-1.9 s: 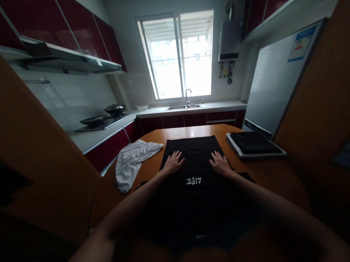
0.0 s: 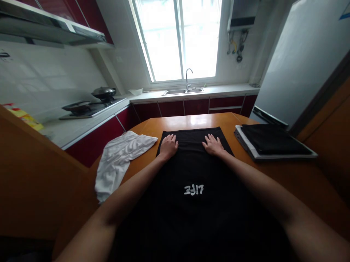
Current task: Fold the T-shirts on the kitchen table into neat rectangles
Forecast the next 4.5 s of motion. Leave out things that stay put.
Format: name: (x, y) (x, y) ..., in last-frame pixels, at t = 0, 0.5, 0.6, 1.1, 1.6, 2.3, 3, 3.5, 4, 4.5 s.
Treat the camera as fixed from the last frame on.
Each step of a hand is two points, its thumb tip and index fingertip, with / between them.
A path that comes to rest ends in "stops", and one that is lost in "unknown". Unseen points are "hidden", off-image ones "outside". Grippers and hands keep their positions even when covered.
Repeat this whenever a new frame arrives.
left hand: (179, 141)/(176, 136) (182, 148)/(175, 142) (183, 149)/(175, 144) (182, 151)/(170, 145) (180, 157)/(170, 150) (180, 151)/(173, 143) (178, 135)/(174, 132) (190, 140)/(187, 134) (199, 141)/(200, 135) (200, 145)/(201, 138)

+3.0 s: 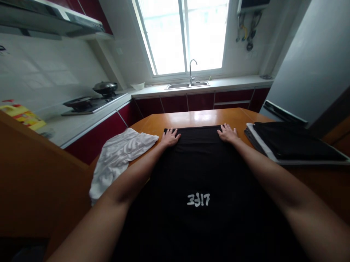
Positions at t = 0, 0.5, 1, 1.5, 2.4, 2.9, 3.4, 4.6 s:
black T-shirt with white LIFE print: (199, 193) (199, 190) (198, 189) (201, 193) (199, 198) (200, 201) (201, 200) (199, 206)
left hand: (181, 133)/(177, 129) (194, 138)/(191, 132) (204, 141)/(205, 134) (206, 146)/(206, 137) outside/(261, 224) outside outside outside
right hand: (217, 129)/(221, 125) (194, 156)/(196, 145) (191, 187)/(189, 168) (223, 240)/(206, 213) (295, 223)/(294, 216) (321, 232)/(317, 230) (305, 220)/(306, 225) (296, 195)/(284, 181)

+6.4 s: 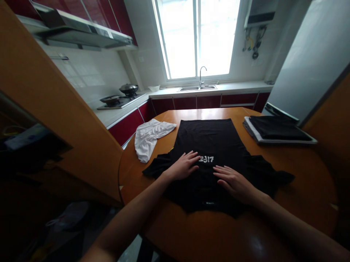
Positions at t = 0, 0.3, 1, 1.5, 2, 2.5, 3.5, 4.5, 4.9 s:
left hand: (198, 168)/(202, 158) (197, 167)/(201, 158) (161, 155)/(160, 152) (161, 157)/(158, 157) (162, 159)/(159, 160) (175, 150)/(174, 152) (180, 158)/(184, 152) (165, 188)/(171, 190) (168, 189)/(173, 188)
right hand: (218, 182)/(211, 174) (220, 180)/(212, 172) (196, 196)/(191, 194) (167, 216)/(163, 200) (167, 212)/(163, 203) (178, 176)/(178, 163) (188, 176)/(184, 168) (187, 150)/(186, 150) (188, 175)/(189, 173)

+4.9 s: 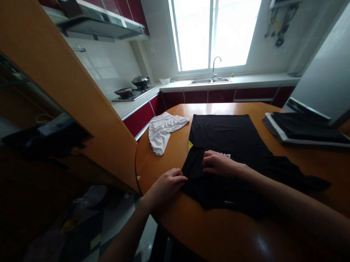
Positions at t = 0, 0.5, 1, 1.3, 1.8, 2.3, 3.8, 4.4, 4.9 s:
left hand: (184, 182)/(189, 182) (182, 162)/(188, 161) (196, 152)/(198, 143) (198, 158)/(199, 147) (194, 171)/(199, 166) (186, 193)/(189, 195) (194, 144)/(193, 139) (201, 147)/(202, 138) (214, 167)/(214, 153)
right hand: (205, 170)/(206, 168) (212, 173)/(211, 174) (205, 185)/(197, 168) (205, 192)/(196, 173) (212, 208)/(201, 196) (211, 214)/(201, 201) (211, 192)/(208, 172) (295, 160)/(286, 156) (311, 174)/(310, 177)

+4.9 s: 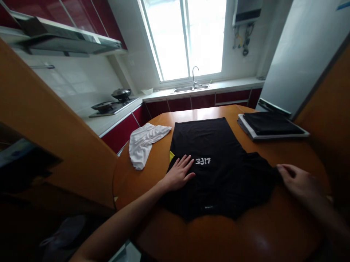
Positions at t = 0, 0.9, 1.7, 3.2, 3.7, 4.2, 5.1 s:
left hand: (194, 174)/(195, 160) (226, 166)/(224, 164) (218, 168)/(224, 164) (170, 153)/(171, 151) (159, 151)/(162, 149) (164, 154)/(166, 152) (153, 172)/(157, 172)
right hand: (277, 166)/(278, 169) (246, 138)/(240, 137) (246, 189)/(238, 170) (259, 183)/(249, 170) (259, 200)/(248, 185) (265, 197)/(256, 187) (193, 186)/(193, 188)

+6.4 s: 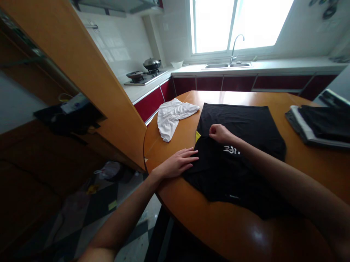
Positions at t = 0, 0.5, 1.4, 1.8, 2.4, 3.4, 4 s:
left hand: (192, 164)/(201, 158) (200, 133)/(199, 134) (206, 147)/(211, 137) (204, 162)/(211, 149) (203, 145)/(204, 135) (241, 145)/(246, 137) (249, 139)/(248, 135)
right hand: (211, 136)/(209, 136) (210, 135)/(207, 134) (206, 184)/(200, 162) (208, 196)/(201, 180) (259, 185)/(247, 178) (304, 190)/(292, 181) (309, 207)/(300, 202)

